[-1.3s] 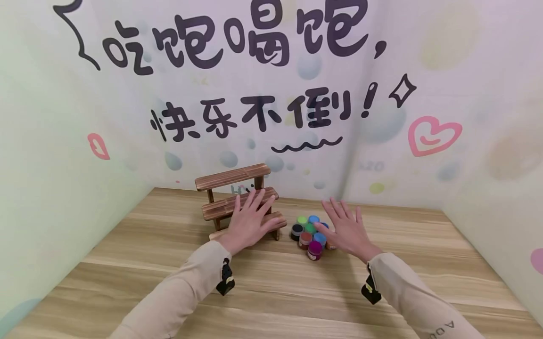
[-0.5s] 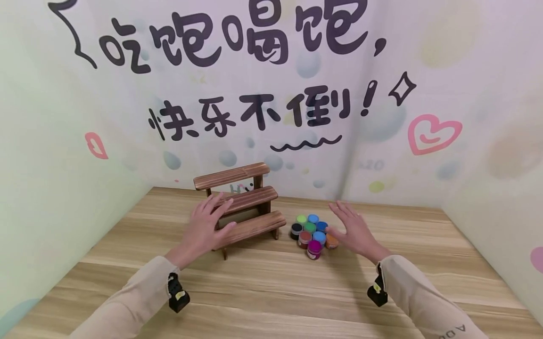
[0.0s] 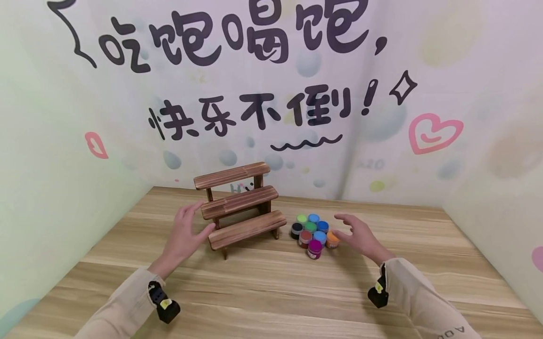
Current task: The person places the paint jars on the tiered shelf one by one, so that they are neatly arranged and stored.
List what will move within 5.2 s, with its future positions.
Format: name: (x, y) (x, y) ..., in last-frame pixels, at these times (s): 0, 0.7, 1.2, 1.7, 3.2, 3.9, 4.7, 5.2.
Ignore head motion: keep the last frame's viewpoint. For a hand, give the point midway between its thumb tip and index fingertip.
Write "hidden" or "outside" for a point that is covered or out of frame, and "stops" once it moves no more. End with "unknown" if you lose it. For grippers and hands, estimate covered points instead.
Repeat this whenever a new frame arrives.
orange paint jar: (333, 239) (332, 238) (332, 239) (334, 239) (274, 202) (225, 179) (215, 174) (213, 175)
left hand: (208, 213) (209, 227) (214, 234) stops
right hand: (333, 224) (330, 234) (328, 237) (330, 236) (269, 200) (221, 178) (212, 171) (211, 173)

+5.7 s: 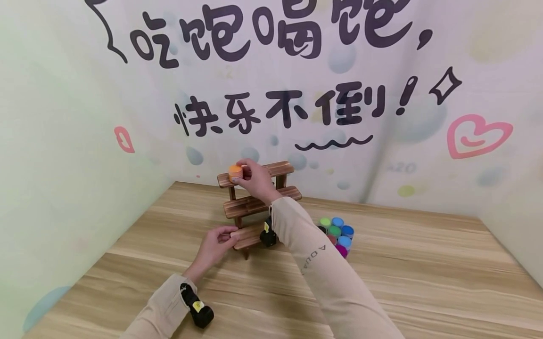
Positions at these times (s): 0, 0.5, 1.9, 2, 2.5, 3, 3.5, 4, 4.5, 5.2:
dark blue paint jar: (347, 232) (347, 232) (347, 232) (347, 232) (347, 232) (347, 232) (348, 232) (353, 234) (360, 242) (360, 243)
right hand: (235, 172) (235, 172) (324, 191) (330, 196) (347, 219) (349, 228) (346, 229) (349, 230) (355, 238) (358, 242)

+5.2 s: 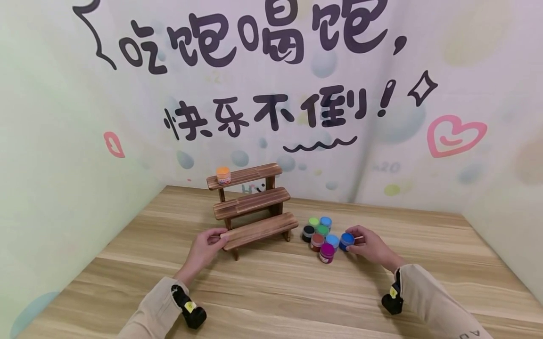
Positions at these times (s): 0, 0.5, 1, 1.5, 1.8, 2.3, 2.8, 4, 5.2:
dark blue paint jar: (346, 241) (350, 236) (333, 229) (300, 217) (279, 210) (256, 189) (247, 173) stops
right hand: (345, 240) (348, 235) (331, 228) (297, 216) (276, 209) (254, 187) (245, 171) (245, 169) (259, 173)

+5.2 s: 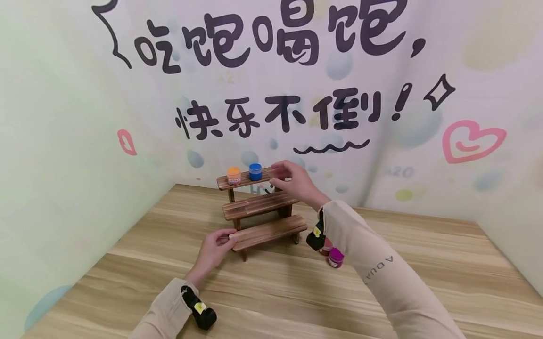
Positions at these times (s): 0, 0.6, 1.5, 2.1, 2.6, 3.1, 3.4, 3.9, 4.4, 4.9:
light blue paint jar: (343, 246) (343, 246) (343, 246) (343, 246) (343, 246) (348, 248) (353, 248) (355, 246) (355, 247) (355, 239)
right hand: (270, 174) (308, 200) (341, 235) (341, 243) (341, 244) (343, 244) (349, 244) (354, 243) (352, 243) (352, 236)

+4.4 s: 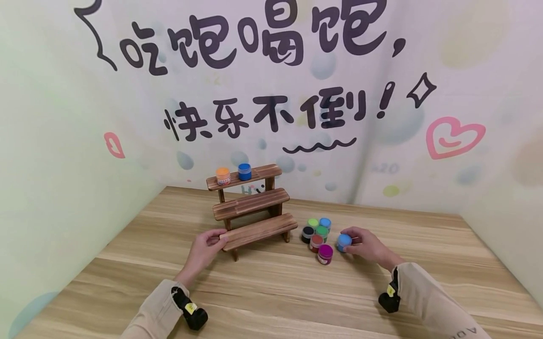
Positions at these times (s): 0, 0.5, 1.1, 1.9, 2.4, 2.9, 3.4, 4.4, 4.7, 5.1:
light blue paint jar: (344, 243) (343, 235) (323, 215) (274, 195) (267, 175) (263, 168) stops
right hand: (341, 240) (340, 233) (320, 213) (272, 193) (266, 173) (264, 165) (263, 166) (271, 163) (281, 166) (305, 183)

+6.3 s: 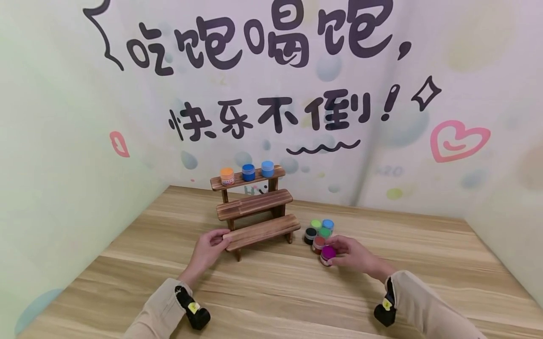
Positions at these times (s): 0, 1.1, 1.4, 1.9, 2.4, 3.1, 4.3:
purple paint jar: (327, 255) (339, 251) (338, 252) (340, 241) (317, 223) (261, 213) (235, 204)
right hand: (325, 252) (335, 249) (335, 250) (337, 239) (314, 222) (257, 211) (233, 202)

